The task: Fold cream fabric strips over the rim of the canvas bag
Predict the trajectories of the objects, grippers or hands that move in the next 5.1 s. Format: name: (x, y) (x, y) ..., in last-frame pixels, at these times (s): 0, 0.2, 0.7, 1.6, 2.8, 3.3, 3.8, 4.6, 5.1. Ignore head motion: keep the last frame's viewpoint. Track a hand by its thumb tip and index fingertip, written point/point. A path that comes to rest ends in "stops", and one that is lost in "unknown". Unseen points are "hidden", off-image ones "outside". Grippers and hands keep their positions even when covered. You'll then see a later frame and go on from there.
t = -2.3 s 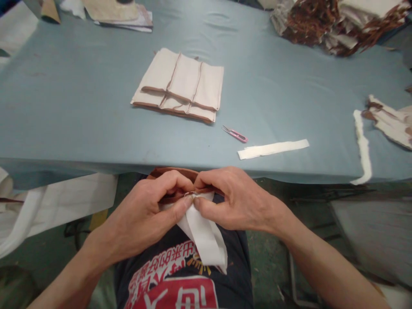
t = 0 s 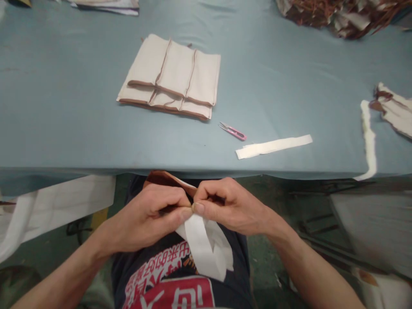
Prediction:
cream canvas bag with brown lining: (190, 215) (182, 222) (184, 228) (193, 231) (71, 250) hidden hidden hidden hidden
cream fabric strip: (200, 243) (203, 260) (196, 277) (242, 275) hidden hidden hidden hidden hidden
left hand: (188, 208)/(176, 227) (193, 218)/(171, 233) (183, 240)/(175, 248) (228, 267)/(217, 288) (103, 238)/(94, 266) unknown
right hand: (186, 219)/(205, 218) (188, 218)/(205, 219) (191, 237)/(208, 218) (250, 254)/(230, 254) unknown

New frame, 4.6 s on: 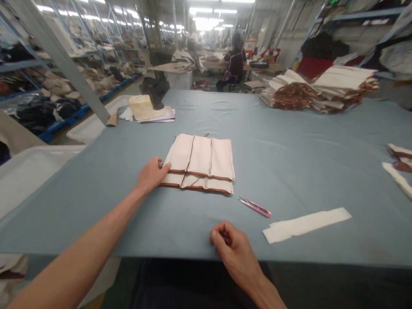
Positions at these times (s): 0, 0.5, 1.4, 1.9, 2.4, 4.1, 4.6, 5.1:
cream canvas bag with brown trim: (201, 156) (199, 158) (180, 167) (182, 177) (231, 137) (200, 167) stops
cream canvas bag with brown trim: (195, 182) (195, 182) (135, 208) (96, 224) (110, 226) hidden outside outside
left hand: (169, 164)/(163, 163) (189, 190)/(191, 196) unknown
right hand: (212, 229)/(214, 242) (225, 172)/(229, 176) (213, 171)/(209, 167) (219, 174)/(217, 169) (255, 116)/(250, 115) unknown

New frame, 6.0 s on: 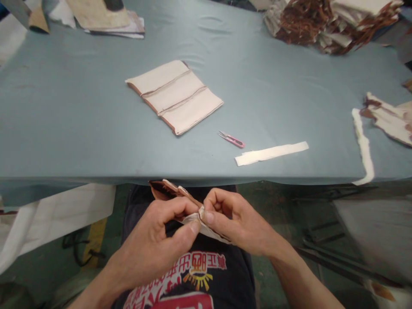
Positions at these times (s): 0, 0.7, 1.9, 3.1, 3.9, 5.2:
cream canvas bag with brown trim: (193, 213) (196, 207) (185, 212) (184, 215) (186, 217) (205, 201)
left hand: (196, 218)/(203, 232) (206, 211)/(212, 220) (185, 215)/(184, 229) (183, 200)/(186, 216) (190, 215)/(182, 235) (223, 176)/(217, 191)
right hand: (196, 217)/(210, 220) (218, 209)/(216, 218) (195, 216)/(193, 222) (185, 217)/(193, 219) (192, 224)/(194, 224) (235, 162)/(242, 161)

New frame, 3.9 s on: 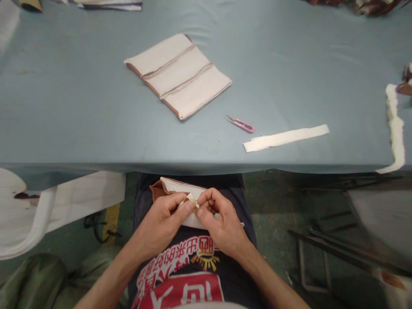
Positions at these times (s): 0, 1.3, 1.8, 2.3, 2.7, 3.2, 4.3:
cream canvas bag with brown trim: (192, 203) (210, 188) (215, 187) (227, 184) stops
stack of cream fabric strips: (286, 137) (283, 134) (286, 132) (291, 130) (301, 128) (302, 128) (293, 131)
left hand: (195, 200)/(188, 219) (229, 161)/(223, 177) (232, 155)/(224, 167) (255, 141)/(251, 137) (264, 138)/(261, 142) (265, 139)/(259, 146) (247, 148)/(249, 142)
right hand: (197, 209)/(199, 209) (242, 148)/(250, 147) (258, 143)/(252, 150) (266, 139)/(260, 151) (272, 137)/(265, 149) (268, 139)/(264, 146) (256, 142)/(258, 150)

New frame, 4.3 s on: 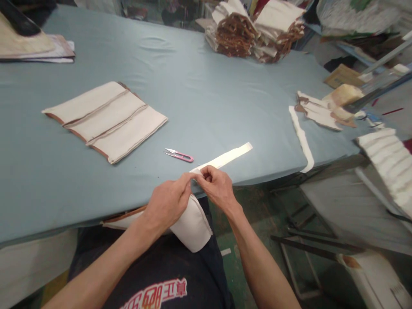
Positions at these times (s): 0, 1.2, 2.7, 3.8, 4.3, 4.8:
stack of cream fabric strips: (222, 160) (219, 161) (216, 162) (217, 160) (209, 163) (212, 167)
cream fabric strip: hidden hidden (225, 157) (279, 123) (241, 111) (91, 174)
left hand: (185, 184)/(191, 174) (193, 190)/(198, 176) (193, 189)/(199, 175) (192, 189)/(198, 174) (199, 185)/(198, 181) (190, 218)/(196, 218)
right hand: (195, 175)/(200, 181) (207, 168)/(209, 175) (234, 152)/(234, 158) (299, 107)/(296, 115) (258, 82)/(253, 104) (101, 166)/(109, 176)

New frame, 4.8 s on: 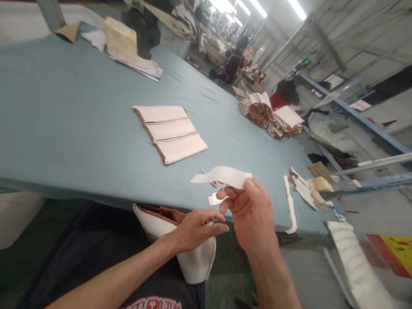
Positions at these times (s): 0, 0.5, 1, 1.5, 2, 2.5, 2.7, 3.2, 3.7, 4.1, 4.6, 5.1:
cream canvas bag with brown trim: (183, 245) (183, 245) (183, 245) (183, 245) (183, 245) (183, 245) (183, 245) (155, 249) (146, 253) (143, 260) (164, 248) (154, 245)
cream fabric strip: (222, 175) (196, 214) (196, 224) (193, 228) (184, 228) (179, 224) (180, 224) (193, 223) (167, 236) (160, 246) (202, 233) (176, 254)
left hand: (229, 226)/(223, 230) (204, 213)/(210, 212) (196, 213)/(199, 218) (205, 237)/(207, 248) (193, 238)/(188, 254) (192, 234)/(188, 247) (193, 235)/(189, 248) (183, 244)/(185, 229) (166, 245)/(147, 232) (153, 253)/(141, 271) (178, 236)/(169, 258) (171, 237)/(152, 263)
right hand: (243, 177)/(229, 180) (226, 228)/(219, 235) (218, 242)/(212, 248) (212, 234)/(208, 226) (184, 227)/(180, 227) (183, 225)/(181, 226) (184, 225)/(183, 226) (196, 217)/(189, 223) (174, 231)/(171, 235) (165, 239)/(163, 241) (202, 233)/(200, 240) (173, 248)/(177, 260)

